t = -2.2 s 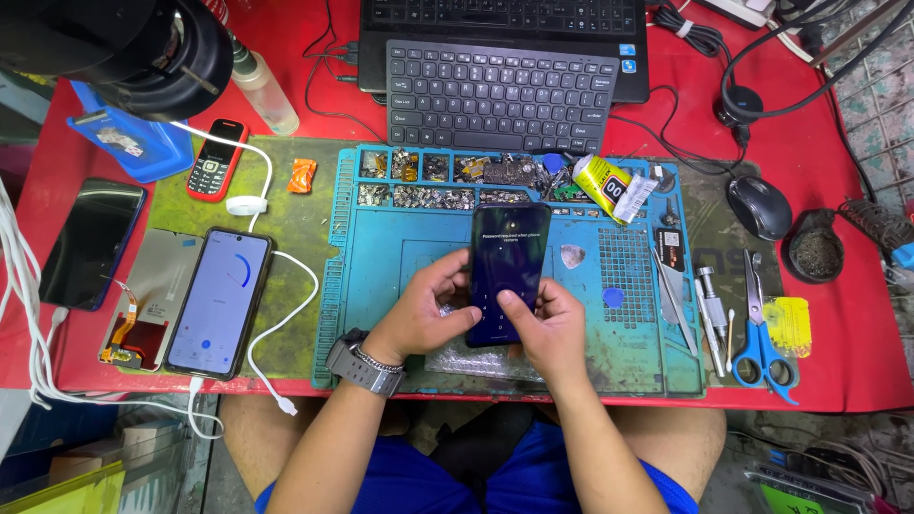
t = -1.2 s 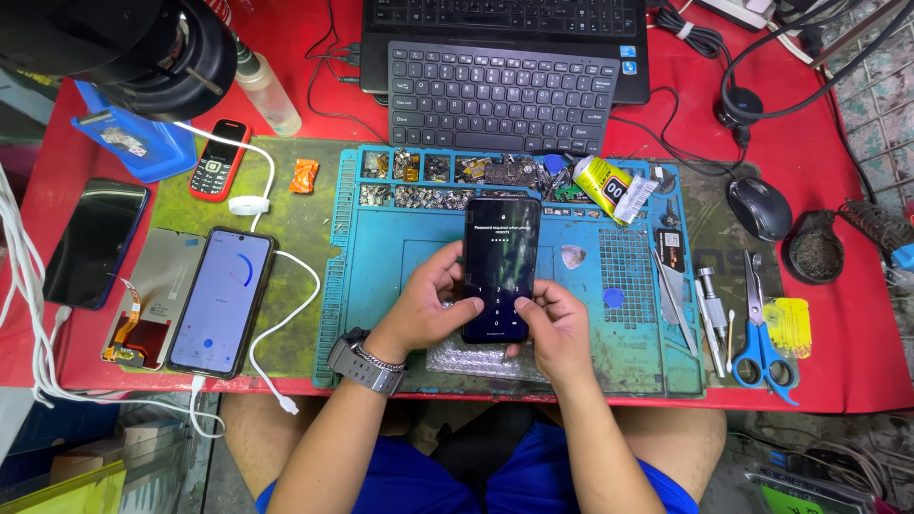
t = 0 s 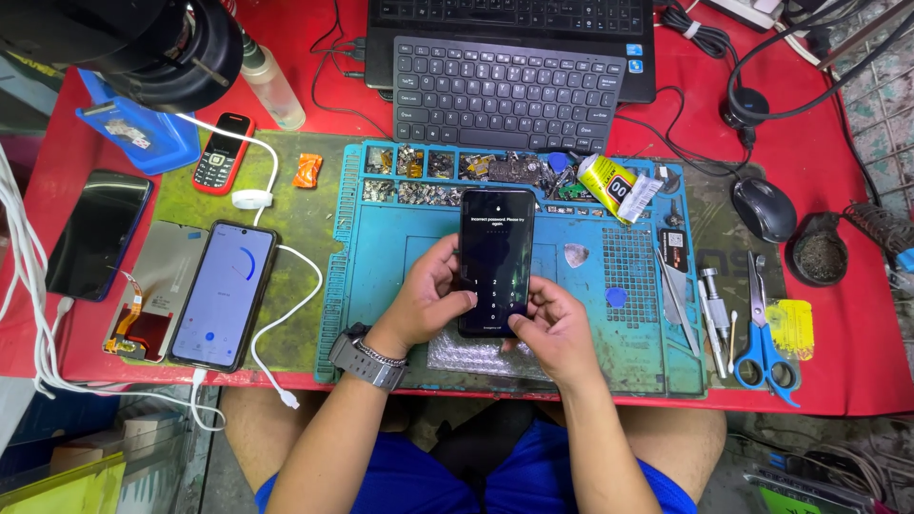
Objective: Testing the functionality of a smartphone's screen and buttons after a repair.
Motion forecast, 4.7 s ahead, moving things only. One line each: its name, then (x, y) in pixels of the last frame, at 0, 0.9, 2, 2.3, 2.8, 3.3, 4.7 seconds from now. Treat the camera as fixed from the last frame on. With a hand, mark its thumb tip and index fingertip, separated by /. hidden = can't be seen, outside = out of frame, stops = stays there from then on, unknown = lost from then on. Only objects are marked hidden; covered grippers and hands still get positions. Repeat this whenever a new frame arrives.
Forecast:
left hand: (478, 298)/(490, 241) (475, 300)/(488, 245) (463, 261)/(487, 239) (454, 254)/(477, 224) (451, 256)/(452, 200) (458, 260)/(456, 200) (469, 285)/(454, 196)
right hand: (507, 318)/(505, 283) (503, 325)/(505, 281) (510, 321)/(524, 257) (517, 322)/(535, 253) (517, 326)/(536, 254) (516, 328)/(535, 255) (494, 334)/(504, 271)

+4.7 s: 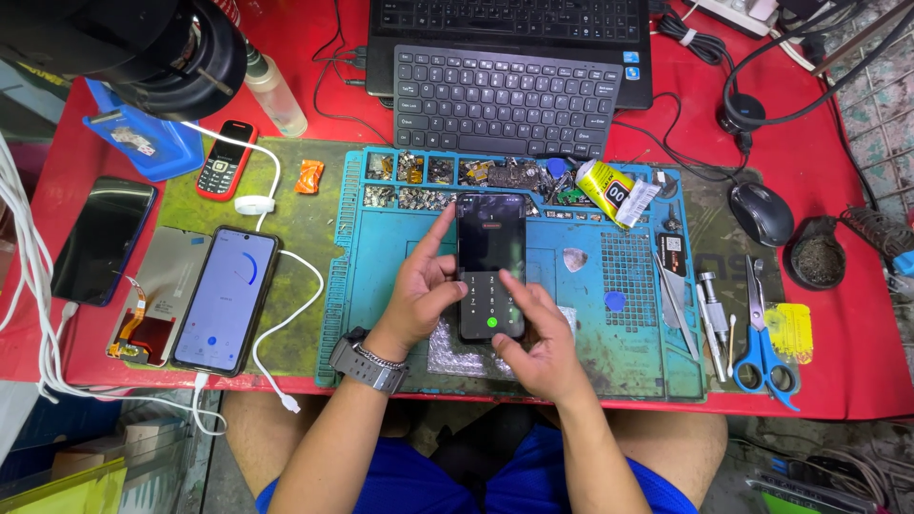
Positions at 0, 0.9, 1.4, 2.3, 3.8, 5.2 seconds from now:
left hand: (470, 288)/(455, 200) (466, 290)/(452, 208) (472, 292)/(453, 207) (474, 300)/(458, 210) (470, 302)/(461, 211) (468, 299)/(469, 228)
right hand: (495, 337)/(504, 274) (501, 335)/(507, 282) (495, 339)/(497, 289) (494, 342)/(496, 299) (502, 343)/(501, 312) (508, 328)/(536, 271)

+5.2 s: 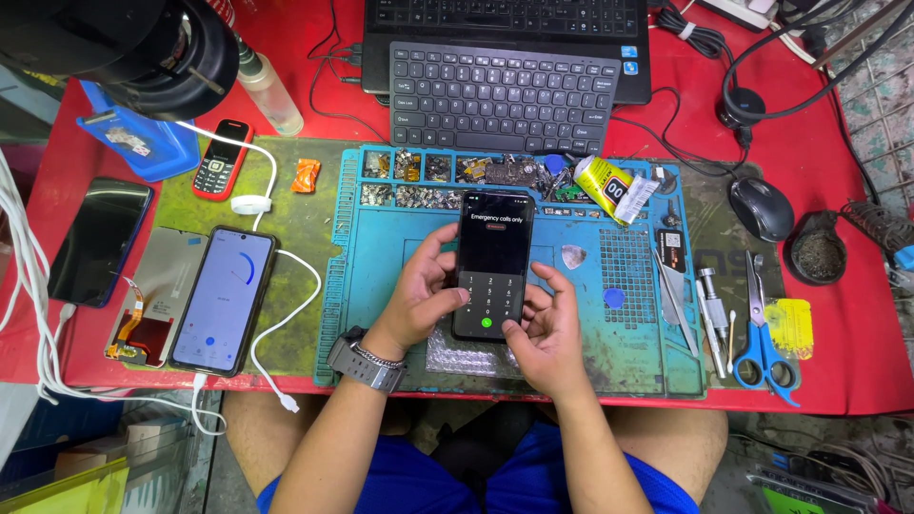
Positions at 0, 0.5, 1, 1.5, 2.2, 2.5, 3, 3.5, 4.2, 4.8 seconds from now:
right hand: (507, 326)/(534, 269) (509, 329)/(536, 266) (492, 332)/(491, 280) (495, 336)/(500, 285) (498, 336)/(511, 288) (497, 333)/(511, 289) (499, 334)/(502, 298) (507, 331)/(524, 288) (516, 314)/(537, 279) (489, 332)/(534, 261)

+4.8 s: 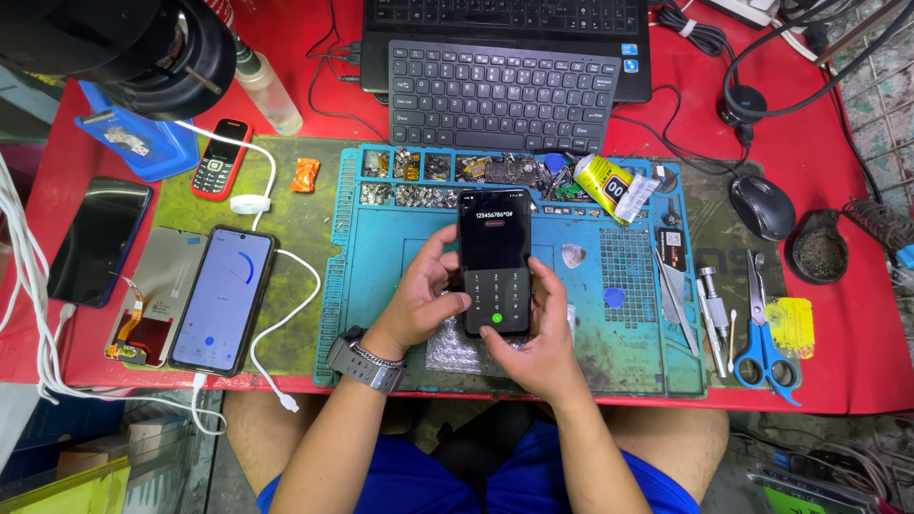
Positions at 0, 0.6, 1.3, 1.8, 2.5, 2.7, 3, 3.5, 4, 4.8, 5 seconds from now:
left hand: (466, 304)/(468, 230) (466, 304)/(470, 230) (431, 245)/(448, 225) (456, 257)/(479, 248) (454, 255)/(477, 242) (454, 256)/(478, 243) (455, 255)/(479, 241) (455, 255)/(478, 240) (455, 257)/(477, 242) (481, 313)/(490, 244) (478, 314)/(490, 247)
right hand: (488, 331)/(533, 261) (489, 330)/(533, 259) (501, 318)/(511, 268) (507, 318)/(511, 280) (507, 316)/(510, 276) (508, 315)/(509, 277) (507, 315)/(508, 276) (508, 316)/(509, 277) (508, 316)/(508, 278) (507, 312)/(514, 282) (511, 308)/(513, 284)

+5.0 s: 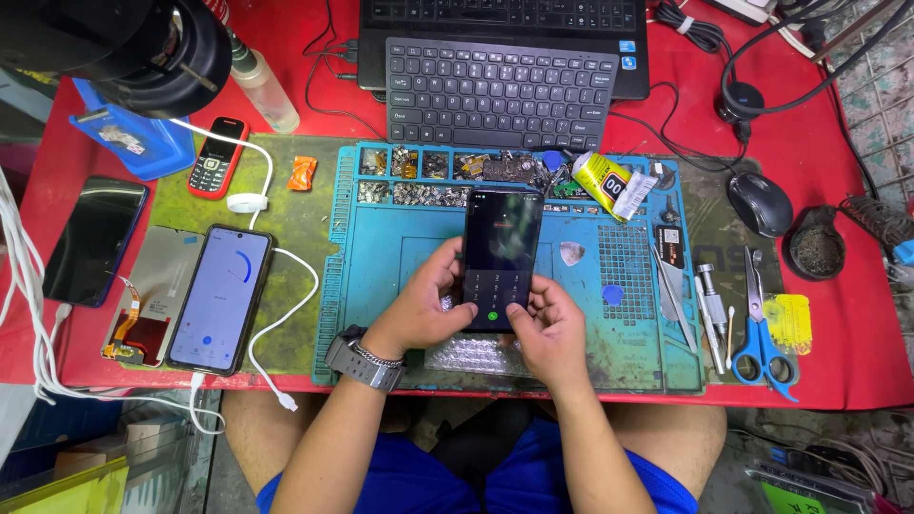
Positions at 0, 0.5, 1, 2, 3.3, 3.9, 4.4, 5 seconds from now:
black smartphone: (498, 260) (496, 264) (498, 268) (488, 262) (483, 262) (462, 279) stops
left hand: (476, 312)/(488, 245) (481, 293)/(490, 252) (481, 298)/(488, 258) (473, 298)/(483, 252) (438, 258)/(455, 269) (418, 234)/(414, 270) (416, 232)/(412, 270) (416, 223)/(422, 261)
right hand: (510, 305)/(511, 281) (505, 306)/(507, 285) (516, 299)/(507, 294) (501, 309)/(500, 282) (498, 314)/(499, 279) (491, 328)/(489, 293) (492, 326)/(490, 294) (500, 315)/(502, 280)

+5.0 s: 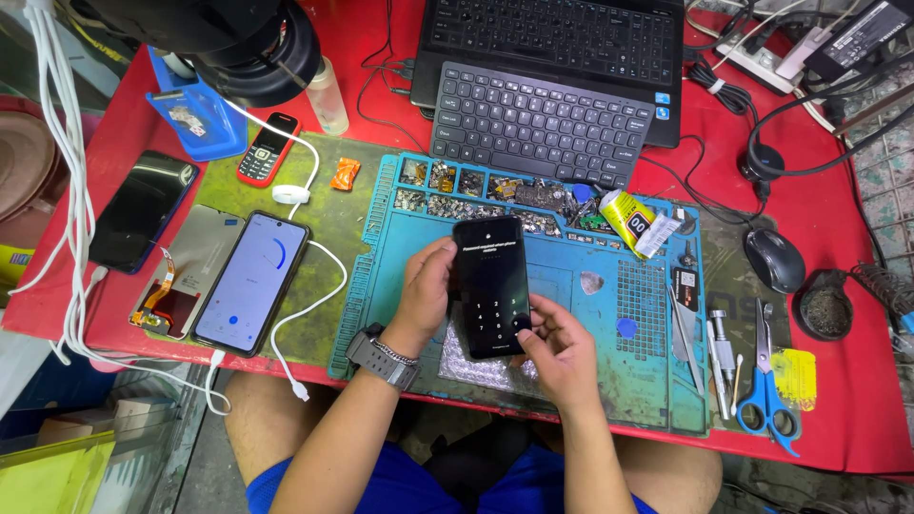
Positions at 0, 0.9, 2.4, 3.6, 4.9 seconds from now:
left hand: (462, 233)/(463, 269) (463, 257)/(480, 259) (461, 267)/(476, 269) (465, 266)/(480, 266) (475, 262)/(491, 261)

